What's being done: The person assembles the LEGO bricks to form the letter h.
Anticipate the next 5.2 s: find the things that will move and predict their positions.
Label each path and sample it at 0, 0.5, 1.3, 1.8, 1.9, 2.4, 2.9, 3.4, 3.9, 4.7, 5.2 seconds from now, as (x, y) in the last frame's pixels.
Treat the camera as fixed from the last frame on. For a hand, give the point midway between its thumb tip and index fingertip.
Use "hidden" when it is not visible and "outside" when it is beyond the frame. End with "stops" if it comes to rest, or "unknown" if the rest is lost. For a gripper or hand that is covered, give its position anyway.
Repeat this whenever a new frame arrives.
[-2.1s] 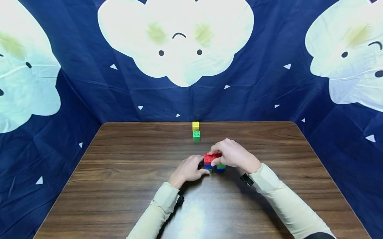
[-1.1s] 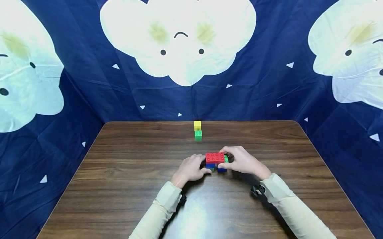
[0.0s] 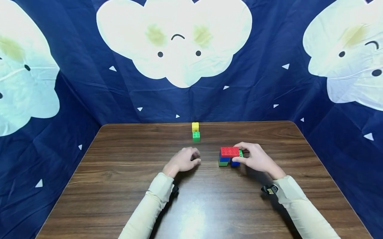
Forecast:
green square LEGO brick: (196, 137) (196, 137) (198, 137) (198, 139) (198, 139) (203, 141) (225, 141) (230, 148) stops
left hand: (195, 159) (188, 137) (193, 135) (193, 137) (193, 137) (198, 138) (221, 139) (226, 147) (225, 150) stops

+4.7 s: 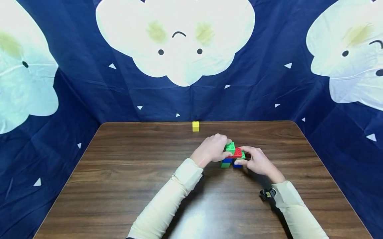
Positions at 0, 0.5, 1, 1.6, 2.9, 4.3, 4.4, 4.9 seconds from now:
yellow square LEGO brick: (196, 126) (196, 126) (196, 126) (196, 126) (199, 132) (231, 141) stops
left hand: (227, 152) (227, 152) (226, 152) (212, 136) (193, 129) (230, 139) (230, 140) (232, 142)

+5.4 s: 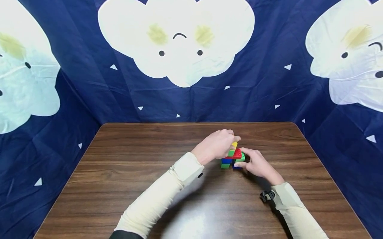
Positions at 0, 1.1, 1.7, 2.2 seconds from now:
red, blue and green LEGO arch: (233, 159) (233, 161) (231, 158) (215, 157)
green square LEGO brick: (231, 153) (229, 153) (225, 148) (209, 140)
yellow square LEGO brick: (235, 145) (231, 143) (225, 135) (209, 129)
left hand: (232, 146) (222, 150) (218, 148) (201, 144)
right hand: (229, 160) (236, 157) (232, 154) (216, 151)

